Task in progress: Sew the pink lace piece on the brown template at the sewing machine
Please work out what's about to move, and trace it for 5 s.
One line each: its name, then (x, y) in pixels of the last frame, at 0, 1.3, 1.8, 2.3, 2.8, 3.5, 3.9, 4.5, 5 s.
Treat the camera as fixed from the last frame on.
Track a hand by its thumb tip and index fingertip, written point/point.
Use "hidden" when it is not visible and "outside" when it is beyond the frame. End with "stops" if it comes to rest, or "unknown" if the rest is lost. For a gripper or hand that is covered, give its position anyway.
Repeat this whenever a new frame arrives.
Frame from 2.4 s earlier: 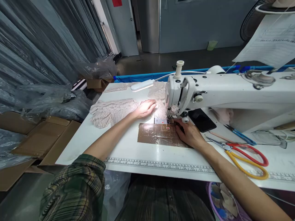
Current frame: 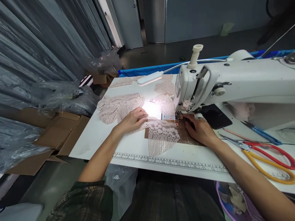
pink lace piece: (161, 133) (182, 136) (180, 134) (166, 137) stops
left hand: (147, 118)/(148, 120) (158, 124)/(156, 124) (172, 142)/(176, 131) (167, 131)/(163, 118) (166, 128)/(160, 115) (166, 128)/(160, 115) (167, 130)/(162, 117) (166, 129)/(162, 118) (167, 128)/(160, 116)
right hand: (186, 123)/(182, 117) (192, 124)/(193, 126) (186, 128)/(187, 126) (182, 128)/(178, 124) (179, 130)/(173, 123) (182, 131)/(175, 126) (181, 132)/(174, 128) (184, 139)/(173, 135) (183, 139)/(173, 135)

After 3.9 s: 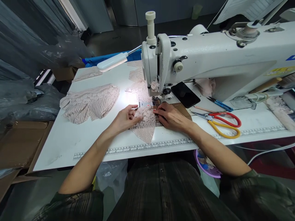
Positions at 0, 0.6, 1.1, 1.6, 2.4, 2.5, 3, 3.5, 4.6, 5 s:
pink lace piece: (145, 124) (144, 124) (144, 124) (145, 125) (146, 125) (146, 125) (148, 119) (148, 118) stops
left hand: (144, 118)/(139, 107) (143, 117)/(139, 107) (144, 116)/(137, 105) (148, 118)/(149, 115) (152, 122)/(152, 113) (152, 123)/(153, 112) (152, 115)/(153, 107) stops
right hand: (158, 117)/(152, 115) (161, 123)/(152, 121) (161, 124)/(152, 122) (160, 124)/(151, 122) (159, 124)/(152, 122) (159, 124)/(152, 122) (160, 118)/(153, 117) (159, 118)/(153, 114) stops

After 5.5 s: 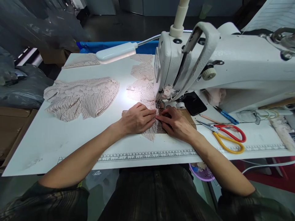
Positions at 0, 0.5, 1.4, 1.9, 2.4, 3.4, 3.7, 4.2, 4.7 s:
pink lace piece: (149, 121) (150, 116) (149, 112) (149, 106) (148, 104) (148, 103) (148, 104) (148, 104) (146, 100)
left hand: (155, 121)/(157, 118) (155, 121)/(157, 112) (152, 98)/(153, 96) (153, 121)/(150, 123) (157, 124)/(156, 121) (154, 125)/(154, 127) (154, 125)/(154, 126) (153, 132)/(154, 130) (153, 131)/(154, 128)
right hand: (162, 123)/(154, 119) (162, 119)/(155, 112) (165, 119)/(158, 111) (169, 117)/(161, 114) (159, 122)/(158, 121) (166, 118)/(156, 113) (165, 119)/(156, 115) stops

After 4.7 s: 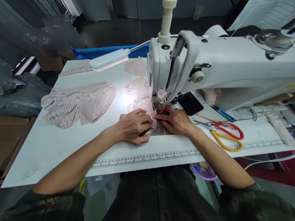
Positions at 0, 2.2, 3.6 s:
pink lace piece: (143, 103) (138, 95) (140, 90)
left hand: (150, 133)/(152, 130) (152, 124)/(153, 111) (104, 99)/(99, 100)
right hand: (161, 122)/(153, 118) (168, 103)/(166, 112) (163, 119)/(159, 108)

